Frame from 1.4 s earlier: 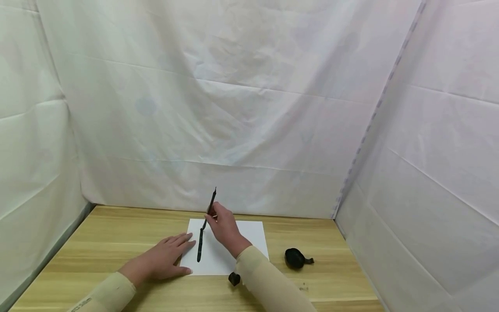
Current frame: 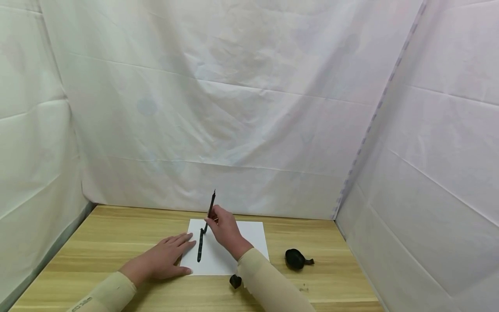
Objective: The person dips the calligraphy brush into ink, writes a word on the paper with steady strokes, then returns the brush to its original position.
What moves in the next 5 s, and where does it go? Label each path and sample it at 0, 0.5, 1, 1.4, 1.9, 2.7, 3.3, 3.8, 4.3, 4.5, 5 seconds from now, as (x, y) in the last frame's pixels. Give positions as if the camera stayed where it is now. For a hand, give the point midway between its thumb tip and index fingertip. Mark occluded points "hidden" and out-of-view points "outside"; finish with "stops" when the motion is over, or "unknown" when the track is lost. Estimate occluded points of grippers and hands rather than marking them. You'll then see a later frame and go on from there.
black calligraphy brush: (210, 211) (211, 213) (213, 216) (213, 218) (215, 219) (216, 222) (216, 226) (217, 228) stops
right hand: (205, 219) (205, 222) (206, 224) (207, 225) (208, 227) (210, 231) (210, 235) (210, 238) stops

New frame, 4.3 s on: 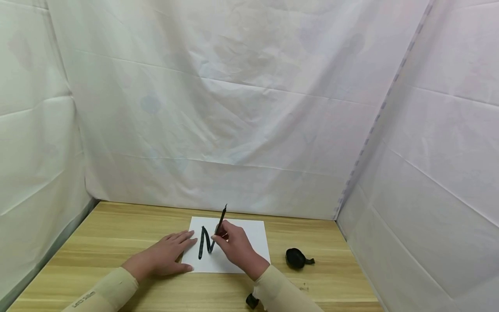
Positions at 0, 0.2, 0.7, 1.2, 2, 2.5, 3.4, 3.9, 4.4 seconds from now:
black calligraphy brush: (218, 228) (219, 229) (220, 229) (219, 229) (219, 224) (219, 220) (218, 213) (217, 211) (218, 208)
right hand: (212, 238) (212, 238) (212, 239) (213, 239) (213, 235) (213, 229) (212, 222) (212, 219) (212, 217)

